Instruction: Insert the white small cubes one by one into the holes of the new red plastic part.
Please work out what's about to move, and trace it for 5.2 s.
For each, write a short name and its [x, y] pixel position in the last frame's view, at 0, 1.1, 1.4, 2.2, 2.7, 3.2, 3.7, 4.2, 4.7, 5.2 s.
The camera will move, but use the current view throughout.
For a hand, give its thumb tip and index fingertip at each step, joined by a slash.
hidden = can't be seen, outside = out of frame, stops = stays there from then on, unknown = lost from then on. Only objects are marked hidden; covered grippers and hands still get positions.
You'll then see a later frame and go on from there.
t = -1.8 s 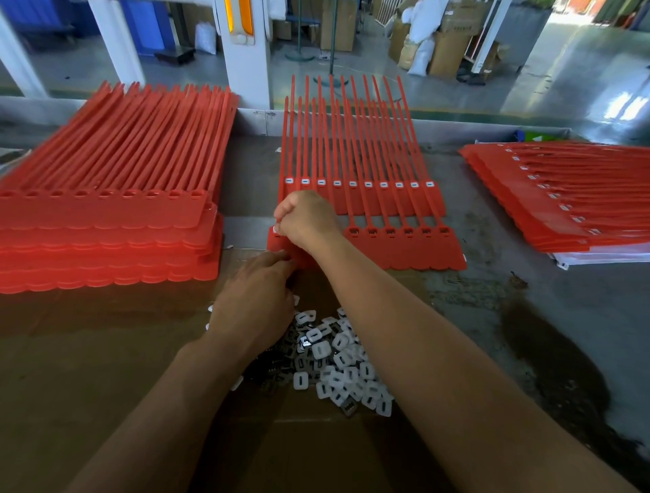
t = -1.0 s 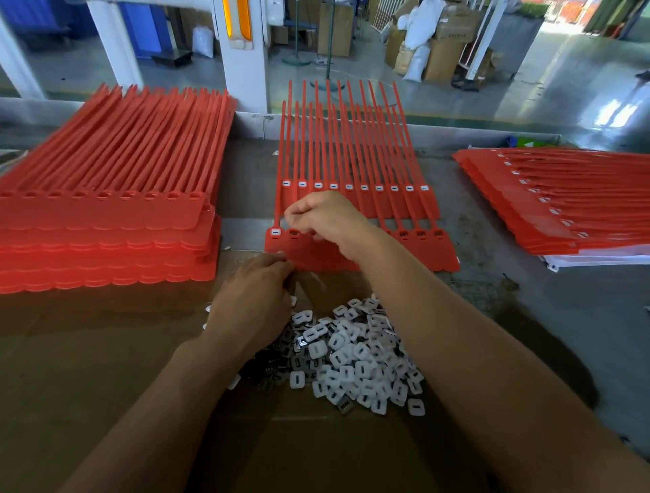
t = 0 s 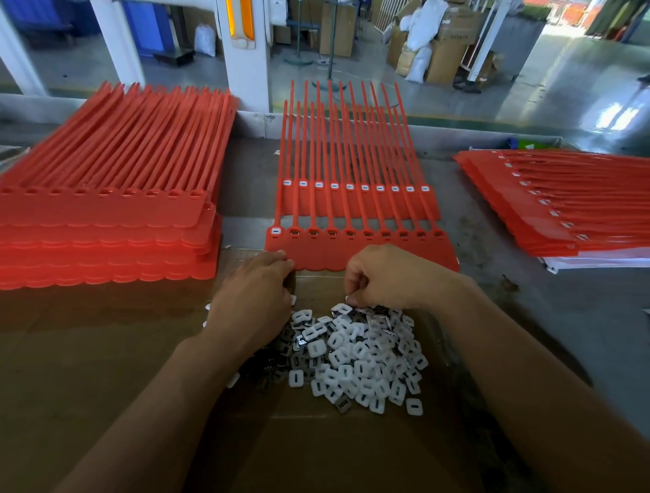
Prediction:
small white slotted cube: [348, 299] [300, 213] [296, 223] [295, 231] stops
small white slotted cube: hidden hidden hidden hidden hidden hidden hidden hidden [337, 307] [329, 295]
left hand: [282, 280]/[295, 249] [282, 282]/[295, 249] [281, 281]/[296, 249] [284, 277]/[297, 250] [283, 282]/[296, 250] [287, 285]/[295, 248] [273, 281]/[297, 253] [276, 283]/[297, 262] [272, 277]/[294, 247] [275, 274]/[293, 248]
right hand: [342, 301]/[343, 300] [301, 210]/[298, 217] [294, 220]/[293, 218] [295, 218]/[293, 215] [290, 234]/[299, 224] [297, 228]/[296, 218] [293, 291]/[288, 282] [291, 293]/[285, 285] [330, 312]/[326, 303] [321, 297]/[324, 296]

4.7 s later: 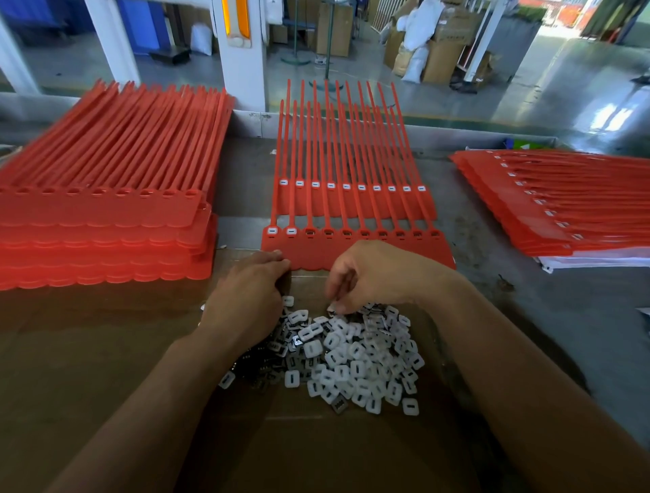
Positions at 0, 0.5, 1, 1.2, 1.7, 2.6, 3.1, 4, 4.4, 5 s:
small white slotted cube: [333, 307] [326, 295] [335, 244] [329, 235] [311, 230] stops
small white slotted cube: hidden hidden hidden hidden hidden hidden hidden [344, 270] [342, 245] [329, 231]
right hand: [326, 312]/[322, 303] [318, 297]/[320, 296] [331, 248]/[335, 241] [327, 240]/[324, 230] [310, 224]/[303, 221] [303, 229]/[309, 220] [321, 244]/[316, 240] [336, 266]/[339, 270] [333, 255]/[335, 238] [328, 224]/[323, 226]

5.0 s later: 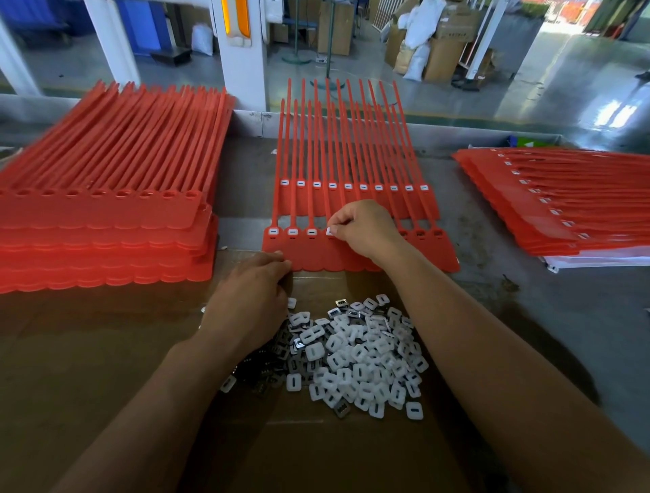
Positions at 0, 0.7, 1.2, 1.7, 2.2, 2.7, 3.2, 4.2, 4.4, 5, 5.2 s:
small white slotted cube: hidden hidden [382, 299] [382, 299] [381, 299] [374, 260] [352, 229] stops
right hand: [329, 224]/[324, 226] [325, 233]/[334, 219] [332, 225]/[332, 219] [365, 294]/[361, 282] [369, 295]/[373, 290] [362, 247]/[366, 256] [351, 224]/[346, 225] [343, 234]/[350, 227] [347, 233]/[350, 220] [346, 260]/[347, 253] [358, 307]/[350, 294]

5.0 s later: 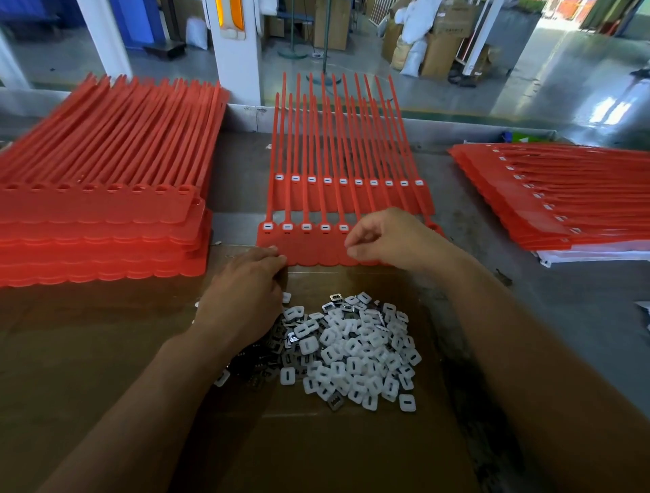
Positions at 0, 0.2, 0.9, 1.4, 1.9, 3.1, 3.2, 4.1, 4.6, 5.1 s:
small white slotted cube: [364, 298] [364, 298] [362, 274] [375, 222] [361, 228] stops
small white slotted cube: hidden hidden hidden hidden hidden hidden hidden [387, 310] [386, 310] [392, 291]
right hand: [341, 255]/[341, 248] [352, 301]/[344, 288] [360, 281]/[352, 264] [372, 220]/[371, 217] [358, 222]/[357, 222] [356, 225]/[357, 220] [357, 224]/[356, 216] [375, 310]/[380, 307] [377, 300]/[371, 295] [383, 292]/[388, 289]

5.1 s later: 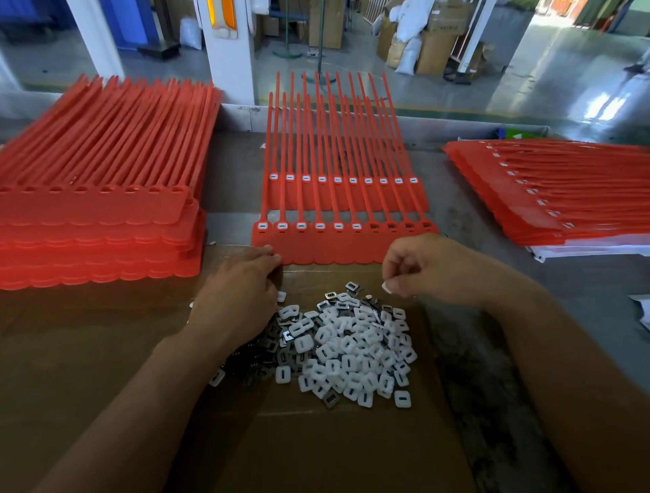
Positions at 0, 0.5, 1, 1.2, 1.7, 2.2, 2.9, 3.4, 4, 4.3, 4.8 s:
small white slotted cube: [387, 288] [374, 224] stops
small white slotted cube: hidden hidden hidden hidden hidden [343, 297] [342, 297] [345, 293] [397, 220] [394, 223] [391, 225]
right hand: [379, 289]/[383, 286] [374, 220]/[367, 217] [370, 221]/[367, 217] [370, 224]/[366, 220] [375, 224]/[377, 211] [367, 227]/[379, 214] [333, 293]/[329, 290] [337, 295]/[339, 290] [396, 216]/[388, 209] [393, 218]/[385, 210] [388, 223]/[384, 212]

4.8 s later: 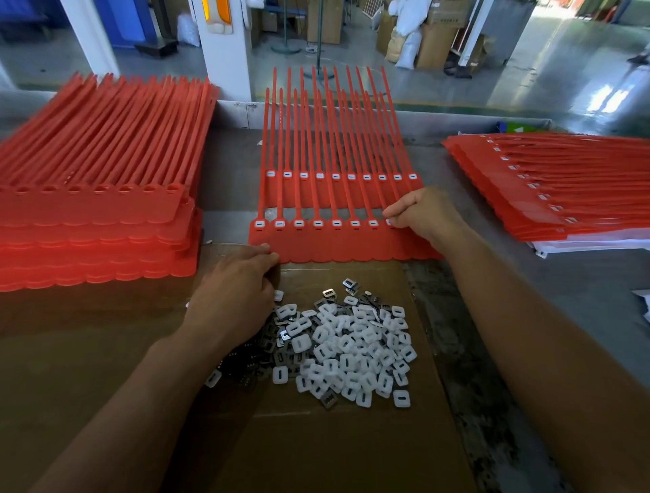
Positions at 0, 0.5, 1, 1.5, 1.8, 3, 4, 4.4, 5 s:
small white slotted cube: [350, 300] [350, 300] [350, 300] [350, 299] [351, 299] [354, 288] [422, 210] [407, 219] [408, 221]
right hand: [387, 220]/[382, 208] [390, 221]/[385, 213] [381, 216]/[377, 204] [345, 301]/[331, 294] [342, 301]/[333, 296] [353, 269]/[349, 283] [422, 205]/[416, 198] [403, 218]/[404, 217] [404, 223]/[406, 218]

